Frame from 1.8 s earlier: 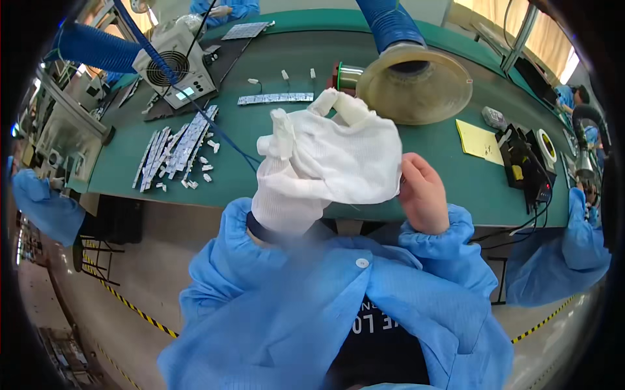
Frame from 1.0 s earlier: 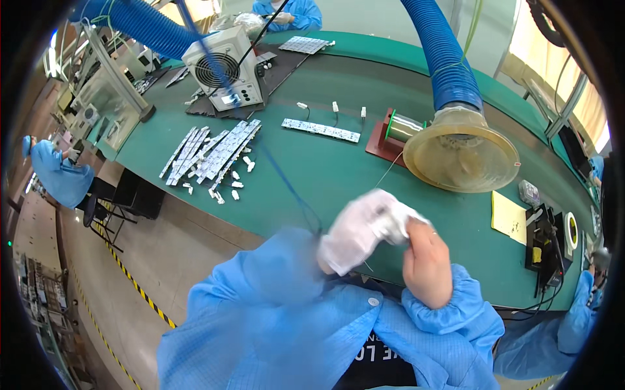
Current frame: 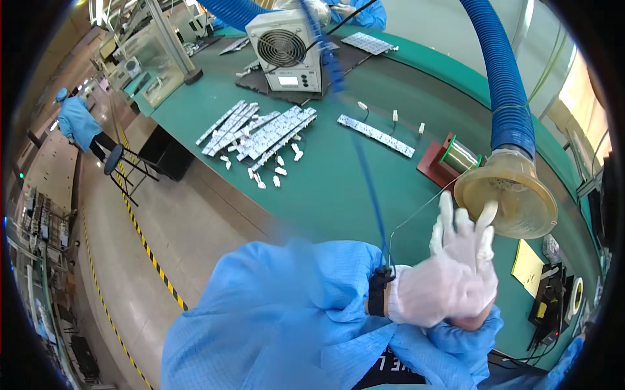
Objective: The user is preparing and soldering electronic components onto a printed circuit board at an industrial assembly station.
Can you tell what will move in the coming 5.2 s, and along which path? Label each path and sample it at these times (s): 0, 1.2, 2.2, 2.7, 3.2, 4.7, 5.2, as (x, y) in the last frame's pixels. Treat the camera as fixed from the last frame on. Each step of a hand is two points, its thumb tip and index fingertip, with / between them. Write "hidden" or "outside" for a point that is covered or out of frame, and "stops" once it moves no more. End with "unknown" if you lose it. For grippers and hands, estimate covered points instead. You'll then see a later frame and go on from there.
LED circuit board strip with wired connectors: hidden (285, 148) (238, 146) (378, 251) (379, 256) (407, 265) (403, 264)
left hand: (457, 313)/(469, 301) (276, 152)/(274, 145) (257, 158)/(258, 138) (381, 238)/(398, 238) (381, 241)/(397, 234) (358, 257)/(371, 225) (356, 262)/(367, 231)
right hand: (496, 235)/(466, 203) (437, 323)/(487, 280) (415, 301)/(411, 290) (400, 295)/(444, 265) (405, 294)/(430, 278) (439, 299)/(456, 282) (436, 297)/(455, 279)

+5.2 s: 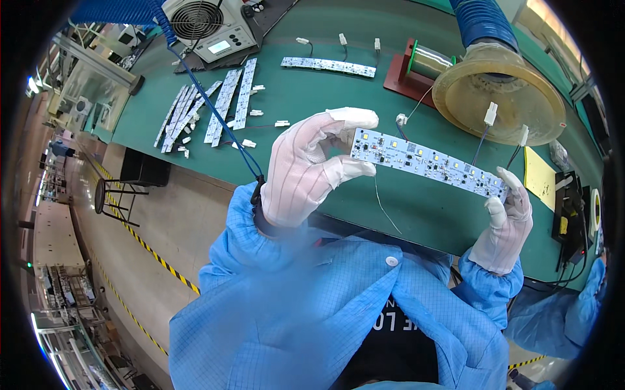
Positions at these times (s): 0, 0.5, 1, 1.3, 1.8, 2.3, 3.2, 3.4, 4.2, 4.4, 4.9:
LED circuit board strip with wired connectors: (432, 164) (409, 165) (408, 170) (415, 177) (415, 175) (325, 73) (321, 84) stops
LED circuit board strip with wired connectors: hidden hidden hidden hidden hidden hidden (217, 114) (213, 109) (333, 152) (373, 165) (384, 158)
left hand: (368, 171)/(368, 119) (337, 161)/(338, 111) (327, 160)/(331, 109) (333, 161)/(338, 129) (334, 158)/(340, 135) (242, 59)/(251, 57) (222, 98)/(211, 88) (219, 107)/(217, 94) (287, 118)/(321, 124) (352, 141)/(382, 143) (251, 133)/(334, 110)
right hand: (487, 199)/(500, 171) (468, 212)/(486, 177) (465, 218)/(485, 185) (488, 221)/(484, 188) (496, 214)/(484, 187) (452, 200)/(456, 178) (430, 208)/(431, 196) (428, 206)/(430, 194) (422, 228)/(446, 182) (419, 221)/(454, 169) (441, 211)/(454, 177)

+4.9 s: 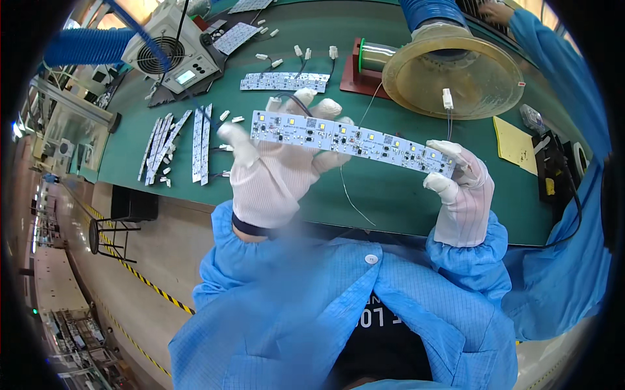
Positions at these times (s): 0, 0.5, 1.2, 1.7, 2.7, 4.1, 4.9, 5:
LED circuit board strip with wired connectors: (355, 140) (348, 187) (348, 208) (375, 157) (381, 164) (367, 168) (374, 162) (336, 138)
left hand: (216, 132)/(293, 97) (336, 137)/(361, 167) (364, 181)/(383, 152) (296, 167)/(296, 120) (322, 181)/(305, 135) (309, 180)/(293, 140) (268, 143)/(297, 142) (241, 123)/(261, 117)
right hand: (423, 181)/(431, 145) (417, 216)/(420, 170) (416, 237)/(419, 189) (437, 195)/(448, 149) (429, 200)/(449, 153) (416, 193)/(438, 156) (419, 203)/(436, 151) (418, 203)/(436, 142)

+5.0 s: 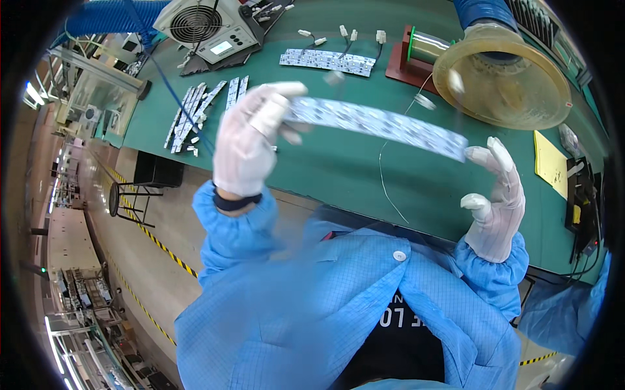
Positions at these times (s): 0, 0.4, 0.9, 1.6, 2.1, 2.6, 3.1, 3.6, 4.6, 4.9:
LED circuit board strip with wired connectors: (379, 123) (315, 74) stops
LED circuit board strip with wired connectors: (232, 92) (213, 108) (203, 118) (386, 144) (408, 157) (409, 155) (407, 157) (411, 168) (310, 81) (310, 81)
LED circuit board strip with wired connectors: (243, 87) (243, 87) (243, 87) (243, 87) (243, 87) (243, 87) (243, 87) (243, 87) (227, 113) (201, 93)
left hand: (279, 93)/(301, 90) (252, 87)/(237, 82) (226, 109)/(216, 112) (383, 150)/(382, 121) (356, 176)/(351, 125) (332, 159)/(320, 116) (332, 157)/(319, 115) (320, 143)/(315, 135) (237, 113)/(224, 107) (225, 99)/(222, 93)
right hand: (459, 205)/(482, 143) (467, 174)/(470, 151) (466, 172)/(468, 158) (435, 203)/(461, 147) (458, 203)/(476, 163) (465, 189)/(477, 155) (465, 194)/(474, 157) (458, 206)/(469, 185) (452, 184)/(453, 164) (441, 190)/(446, 168)

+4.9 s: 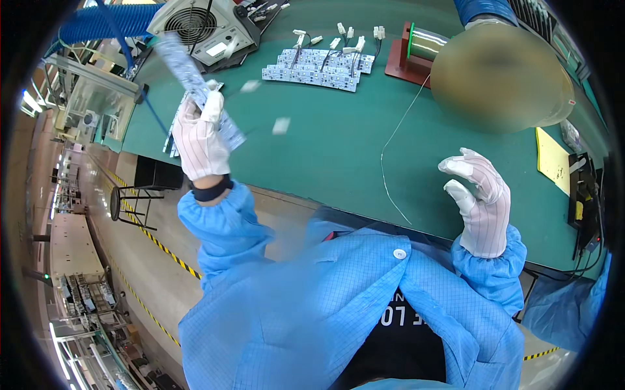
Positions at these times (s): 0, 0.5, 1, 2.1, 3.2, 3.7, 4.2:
LED circuit board strip with wired connectors: (200, 93) (381, 155) (383, 175) (412, 163) (402, 166) (406, 173) (332, 126)
left hand: (225, 98)/(221, 92) (401, 148)/(401, 134) (422, 215)/(419, 161) (349, 183)/(339, 132) (333, 174)/(319, 128) (334, 176)/(326, 146) (248, 102)/(257, 91)
right hand: (446, 189)/(451, 167) (435, 208)/(462, 160) (444, 204)/(465, 153) (478, 200)/(487, 155) (461, 206)/(476, 164) (486, 217)/(472, 183) (468, 220)/(471, 157)

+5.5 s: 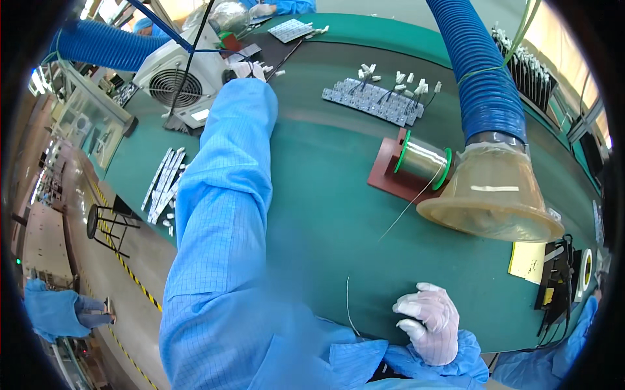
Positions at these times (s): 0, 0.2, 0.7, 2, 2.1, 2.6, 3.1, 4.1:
panel of joined LED circuit boards: (249, 70) (294, 32) (255, 198) (233, 213) (246, 208) (230, 198) (249, 190) (228, 211)
left hand: (266, 59)/(258, 56) (284, 39)/(274, 41) (252, 232)/(250, 200) (229, 177)/(229, 166) (239, 165)/(237, 160) (221, 160)/(229, 155) (244, 151)/(246, 149) (238, 164)/(234, 141)
right hand: (397, 322)/(401, 310) (393, 326)/(399, 314) (399, 323)/(399, 315) (217, 184)/(245, 174) (229, 177)/(254, 164) (222, 158)/(226, 142) (239, 146)/(248, 144) (287, 259)/(289, 254)

